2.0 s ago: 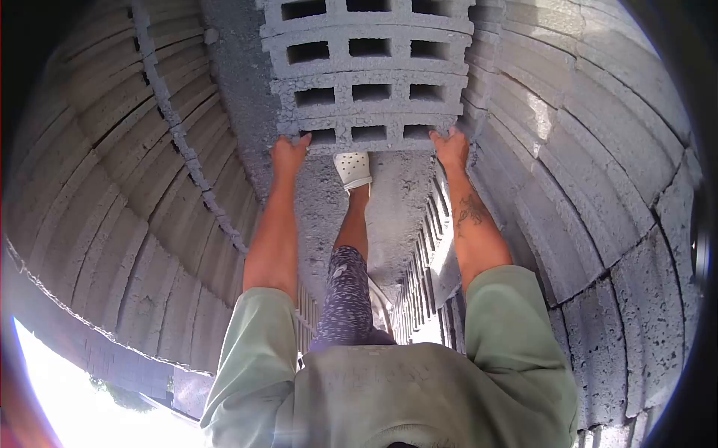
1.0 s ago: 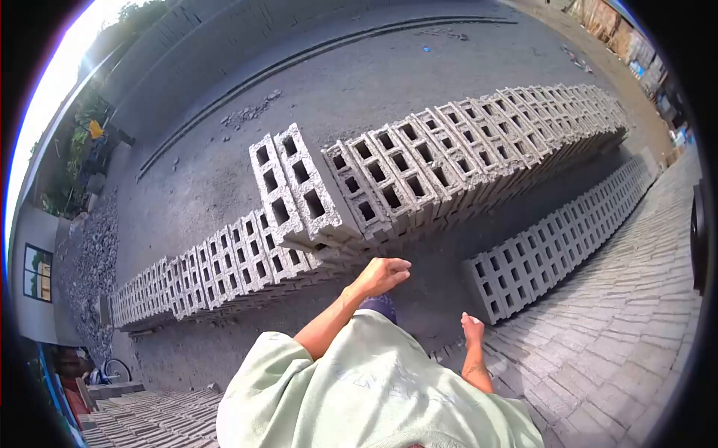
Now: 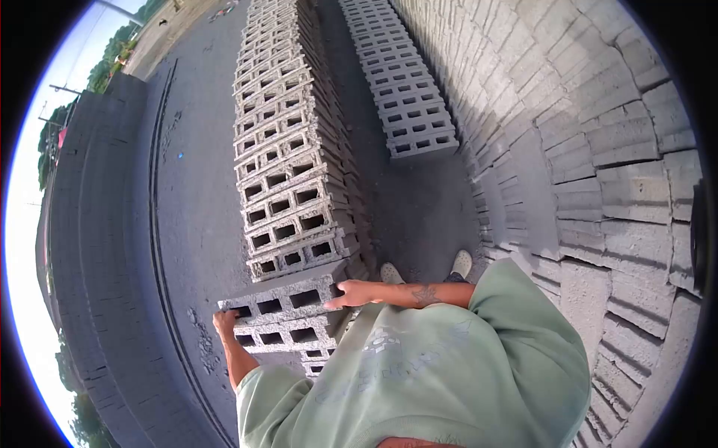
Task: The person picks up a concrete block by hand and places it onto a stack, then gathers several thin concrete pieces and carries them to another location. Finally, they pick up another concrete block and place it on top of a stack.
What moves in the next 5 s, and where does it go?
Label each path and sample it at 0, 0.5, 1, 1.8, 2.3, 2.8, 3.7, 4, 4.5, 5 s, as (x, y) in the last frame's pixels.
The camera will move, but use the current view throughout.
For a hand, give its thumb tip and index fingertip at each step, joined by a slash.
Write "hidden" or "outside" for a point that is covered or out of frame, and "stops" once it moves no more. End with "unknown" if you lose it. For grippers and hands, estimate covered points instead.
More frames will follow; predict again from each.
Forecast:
gray hollow concrete block: (275, 302) (355, 279) (442, 185) (428, 166) stops
gray hollow concrete block: (273, 337) (273, 337) (273, 337) (273, 337) (273, 337) (273, 337) (284, 330) (289, 327) (312, 340) (435, 273)
left hand: (236, 314)/(232, 312) (299, 295)/(282, 296) (401, 191)/(390, 195) (403, 167)/(391, 172) (404, 167)/(394, 169) (418, 247)/(413, 248) (247, 345)/(230, 346) (245, 337)/(239, 336) (265, 369)/(255, 373) (396, 296)/(383, 304)
right hand: (328, 304)/(342, 288) (406, 268)/(414, 267) (481, 180)/(492, 181) (451, 157)/(463, 157) (453, 156)/(463, 155) (473, 223)/(477, 224) (362, 325)/(363, 312) (325, 339)/(342, 323) (361, 325)/(378, 313) (481, 260)/(490, 257)

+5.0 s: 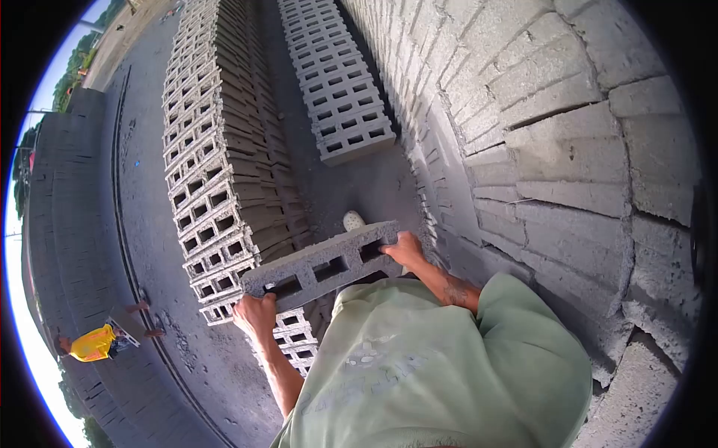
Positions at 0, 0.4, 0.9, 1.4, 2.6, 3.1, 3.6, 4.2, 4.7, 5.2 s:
gray hollow concrete block: (325, 268) (360, 197) (366, 166) (367, 168) (363, 160) stops
left hand: (268, 297)/(258, 305) (315, 202)/(305, 208) (335, 167)/(324, 170) (337, 170)/(328, 176) (319, 288)/(314, 288) (301, 286)/(301, 274) unknown
right hand: (381, 250)/(397, 245) (395, 179)/(408, 177) (385, 151)/(399, 144) (389, 154)/(401, 150) (416, 250)/(419, 245) (405, 304)/(409, 301) (404, 360)/(402, 363) (441, 284)/(440, 283) (373, 224)/(377, 226) (359, 211)/(364, 213)

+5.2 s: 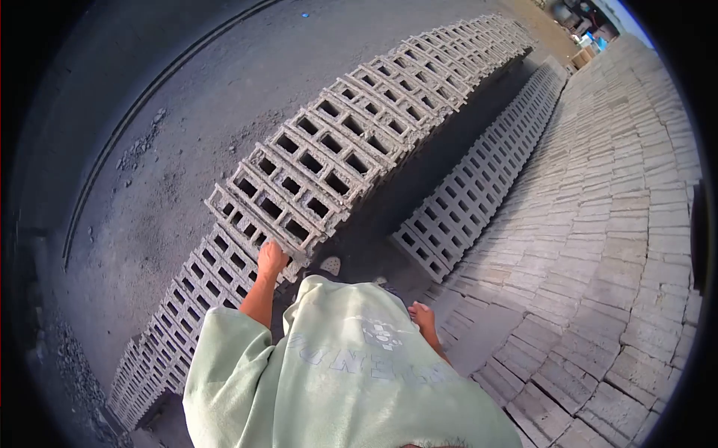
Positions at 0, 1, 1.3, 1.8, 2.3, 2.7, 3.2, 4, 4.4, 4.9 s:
bunch of thin ladder-shaped concrete pieces: (247, 224) (257, 216) (271, 206) (262, 195) (266, 229) (280, 238) (287, 238) (258, 381) (262, 430) (270, 432)
thin ladder-shaped concrete piece: (310, 162) (310, 164) (310, 163) (329, 144) (312, 164) (312, 164) (324, 155) (333, 135) (248, 129) (121, 327)
left hand: (283, 256)/(280, 250) (311, 237)/(304, 231) (334, 218)/(325, 213) (316, 218)/(306, 215) (268, 225)/(266, 227) (287, 234)/(287, 237) (307, 233)/(306, 236) (243, 394)/(256, 396) (260, 421)/(269, 424) (274, 428)/(283, 426)
right hand: (412, 302)/(409, 304) (349, 191)/(356, 203) (351, 193)/(358, 200) (365, 184)/(372, 190) (347, 193)/(350, 200) (344, 191)/(351, 199) (359, 172)/(369, 187) (368, 141)/(358, 135) (211, 166)/(211, 159) (104, 346)/(102, 345)

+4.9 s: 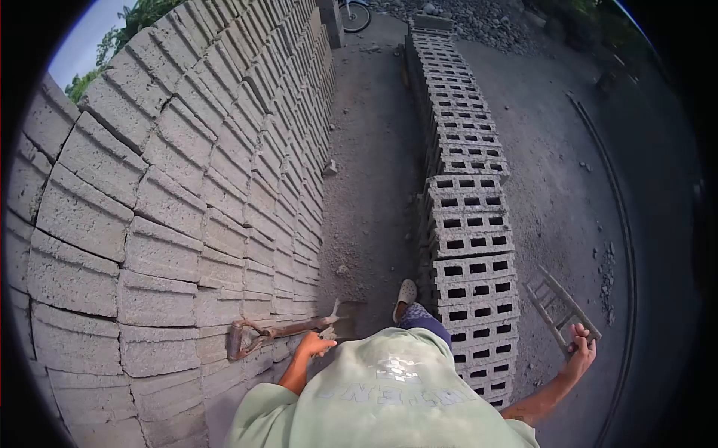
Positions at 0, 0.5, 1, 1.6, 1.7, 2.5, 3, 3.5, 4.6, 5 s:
bunch of thin ladder-shaped concrete pieces: (331, 321) (325, 221) (323, 148) (337, 52) (338, 36) (405, 29) (359, 2) (408, 29) (418, 9) (422, 18)
thin ladder-shaped concrete piece: (560, 308) (510, 174) (473, 98) (480, 84) (493, 83) (435, 27) (471, 47) (443, 25) (422, 7) (427, 15)
left hand: (335, 343)/(327, 343) (333, 270)/(328, 284) (330, 137)/(323, 149) (335, 36)/(332, 38) (337, 21)/(334, 22) (394, 19)/(392, 20) (374, 1)/(371, 1) (402, 19)/(400, 20) (413, 3)/(413, 6) (414, 31)/(416, 33)
right hand: (581, 337)/(584, 330) (530, 149)/(529, 157) (484, 70)/(483, 78) (494, 69)/(490, 74) (504, 67)/(500, 73) (439, 16)/(436, 17) (471, 38)/(465, 41) (439, 15)/(437, 18) outside outside

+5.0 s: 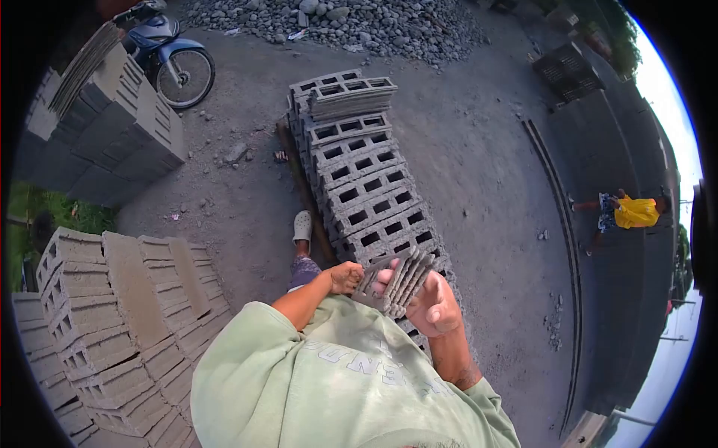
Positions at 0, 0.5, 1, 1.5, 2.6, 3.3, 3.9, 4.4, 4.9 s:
bunch of thin ladder-shaped concrete pieces: (395, 282) (365, 166) (357, 134) (354, 126) hidden hidden hidden hidden hidden
thin ladder-shaped concrete piece: (413, 282) (368, 161) (357, 131) (354, 123) hidden hidden hidden hidden hidden
left hand: (359, 269)/(365, 276) (328, 163)/(331, 165) (324, 132)/(316, 137) (256, 221)/(251, 217) (391, 389)/(392, 386) outside outside outside outside
right hand: (434, 312)/(395, 260) (384, 115)/(385, 119) (391, 115)/(405, 115) (356, 267)/(362, 270) outside/(307, 443) outside outside outside outside

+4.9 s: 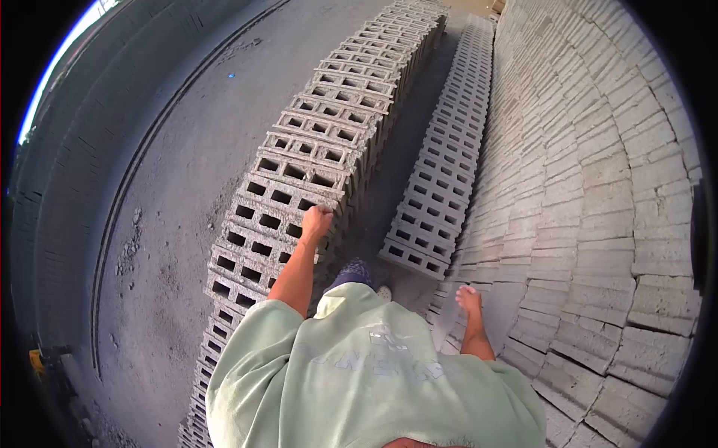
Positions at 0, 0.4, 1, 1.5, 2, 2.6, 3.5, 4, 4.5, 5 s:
bunch of thin ladder-shaped concrete pieces: (295, 172) (293, 187) (299, 199) (308, 181) (310, 172) (298, 149) (464, 88) (478, 71) (448, 75) (470, 69)
pair of thin ladder-shaped concrete pieces: hidden (343, 91) (340, 86) (338, 87) (339, 87) (355, 83) (511, 6) (493, 2) (467, 12) (453, 16)
left hand: (330, 214)/(330, 212) (339, 181)/(334, 177) (341, 179)/(337, 173) (349, 151)/(341, 147) (362, 133)/(354, 130) (339, 97)/(332, 103) (486, 28)/(485, 32) (499, 31)/(493, 30) (476, 34)/(470, 34) (395, 84)/(390, 82)
right hand: (459, 287)/(459, 287) (442, 173)/(441, 176) (385, 109)/(390, 118) (373, 116)/(381, 125) (367, 114)/(384, 122) (389, 105)/(387, 107) (507, 32)/(506, 25) (498, 23)/(490, 12) (468, 27)/(462, 33) (475, 43)/(473, 45)

